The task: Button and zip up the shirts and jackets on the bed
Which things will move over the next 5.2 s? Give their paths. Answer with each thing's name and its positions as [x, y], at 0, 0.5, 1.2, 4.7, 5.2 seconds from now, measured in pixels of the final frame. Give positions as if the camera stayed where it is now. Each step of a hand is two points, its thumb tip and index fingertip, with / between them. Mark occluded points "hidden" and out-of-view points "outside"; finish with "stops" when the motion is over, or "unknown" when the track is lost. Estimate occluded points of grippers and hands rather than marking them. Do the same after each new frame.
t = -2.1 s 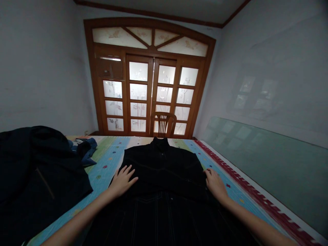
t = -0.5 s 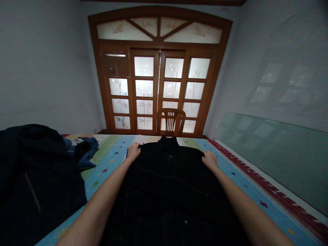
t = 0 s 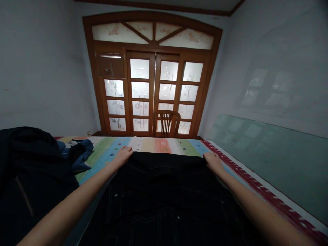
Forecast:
black denim jacket with light stitching: [163, 202] [165, 199] [164, 199] [172, 234] [165, 196]
left hand: [129, 155]/[134, 156] [150, 160]/[155, 156] [155, 162]/[162, 155] [58, 197]/[60, 193] [120, 162]/[116, 169]
right hand: [209, 161]/[203, 158] [181, 160]/[174, 155] [169, 160]/[167, 153] [306, 193]/[292, 183] [212, 161]/[210, 159]

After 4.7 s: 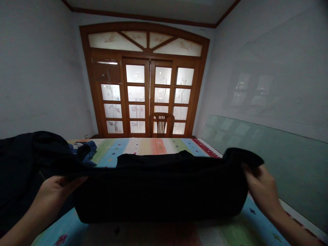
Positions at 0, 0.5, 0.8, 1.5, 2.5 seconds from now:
black denim jacket with light stitching: [160, 190] [159, 182] [159, 182] [156, 180] [156, 179]
left hand: [89, 172]/[85, 174] [122, 158]/[119, 163] [120, 160]/[117, 165] [119, 162]/[116, 168] [152, 186]/[151, 174]
right hand: [242, 164]/[240, 161] [197, 154]/[196, 153] [196, 156]/[197, 156] [186, 155]/[187, 151] [156, 180]/[154, 170]

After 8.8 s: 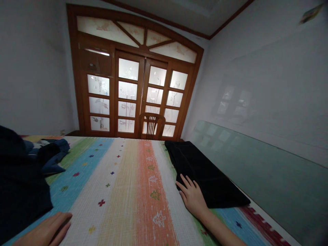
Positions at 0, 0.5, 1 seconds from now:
right hand: [182, 192]/[176, 183] [185, 185]/[180, 177] [189, 187]/[183, 178]

